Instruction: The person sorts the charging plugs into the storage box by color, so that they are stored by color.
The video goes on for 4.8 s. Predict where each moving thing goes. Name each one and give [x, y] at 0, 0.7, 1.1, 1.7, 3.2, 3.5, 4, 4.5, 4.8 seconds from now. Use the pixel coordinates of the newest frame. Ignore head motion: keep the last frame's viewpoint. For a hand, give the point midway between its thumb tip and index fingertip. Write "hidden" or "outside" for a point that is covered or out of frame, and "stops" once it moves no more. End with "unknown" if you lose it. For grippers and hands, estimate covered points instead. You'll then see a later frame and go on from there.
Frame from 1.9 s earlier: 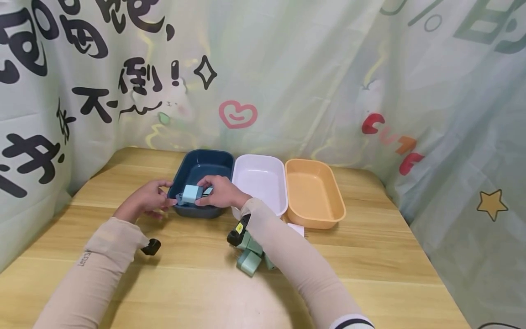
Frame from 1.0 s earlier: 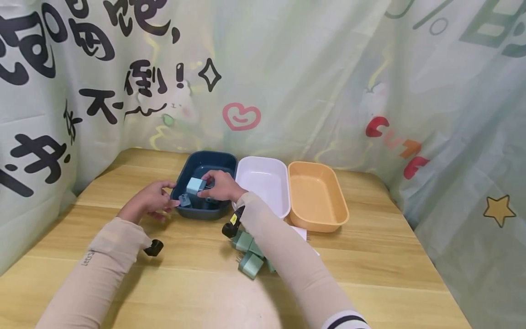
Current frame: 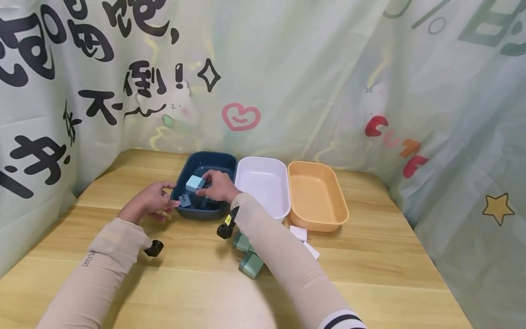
mint green charging plug: [274, 265] [274, 265] [274, 265] [274, 265] [277, 259] [277, 259] [276, 259] stops
right hand: [203, 186] [207, 185] [217, 187] [238, 197] [284, 258] [284, 261] [281, 262] [281, 259] [281, 257]

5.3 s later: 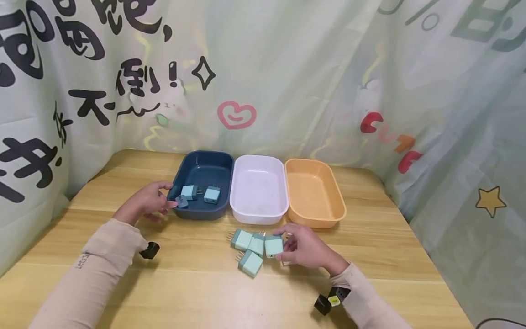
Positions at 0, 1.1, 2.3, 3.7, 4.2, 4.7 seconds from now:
mint green charging plug: [274, 246] [274, 226] [272, 211] [266, 194] [263, 191] [263, 187]
right hand: [279, 248] [279, 228] [277, 213] [272, 197] [268, 193] [268, 188]

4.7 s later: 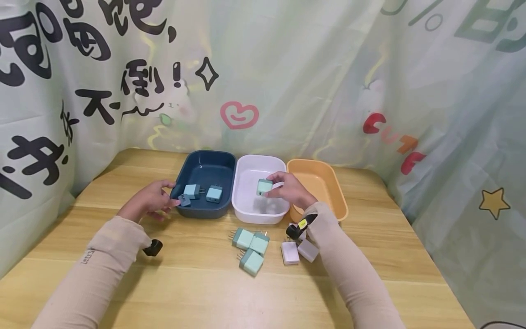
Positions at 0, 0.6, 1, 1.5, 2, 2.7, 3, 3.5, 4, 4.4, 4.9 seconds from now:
mint green charging plug: [265, 186] [262, 183] [259, 181] [257, 180] [256, 181] [249, 191] stops
right hand: [270, 188] [267, 185] [264, 182] [261, 181] [261, 182] [265, 178] [267, 178] [269, 185] [271, 196] [272, 208] [268, 231]

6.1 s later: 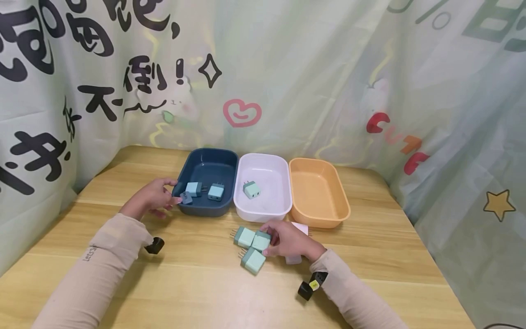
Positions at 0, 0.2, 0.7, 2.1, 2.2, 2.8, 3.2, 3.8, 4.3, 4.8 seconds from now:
mint green charging plug: [261, 241] [261, 241] [262, 240] [265, 235] [265, 234] [265, 229] [265, 225] [266, 218] [266, 212] [266, 206]
right hand: [265, 245] [266, 244] [267, 244] [269, 237] [270, 237] [270, 232] [270, 228] [271, 221] [271, 214] [272, 208]

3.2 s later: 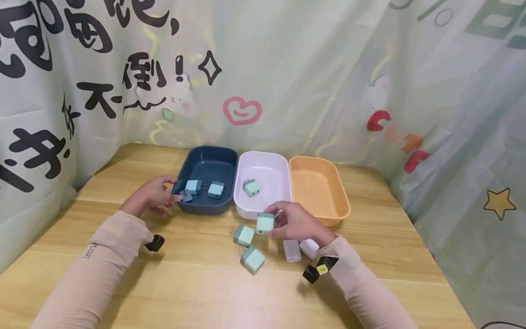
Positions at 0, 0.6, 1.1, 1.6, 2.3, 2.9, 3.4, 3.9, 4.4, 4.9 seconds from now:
mint green charging plug: [265, 223] [266, 216] [266, 210] [266, 204] [269, 198] [269, 192] [269, 188] [269, 183] [269, 180] [269, 179]
right hand: [270, 226] [271, 219] [271, 213] [271, 206] [275, 200] [275, 194] [276, 189] [274, 185] [275, 181] [275, 180]

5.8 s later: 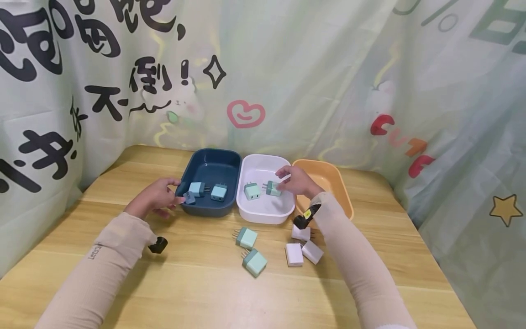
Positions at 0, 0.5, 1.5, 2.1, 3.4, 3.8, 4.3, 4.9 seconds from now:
mint green charging plug: [255, 263] [255, 263] [255, 263] [255, 263] [255, 263] [255, 262] [258, 255] [258, 243]
right hand: [281, 183] [282, 192] [276, 219] [271, 237] [261, 266] [262, 265] [264, 258] [265, 247]

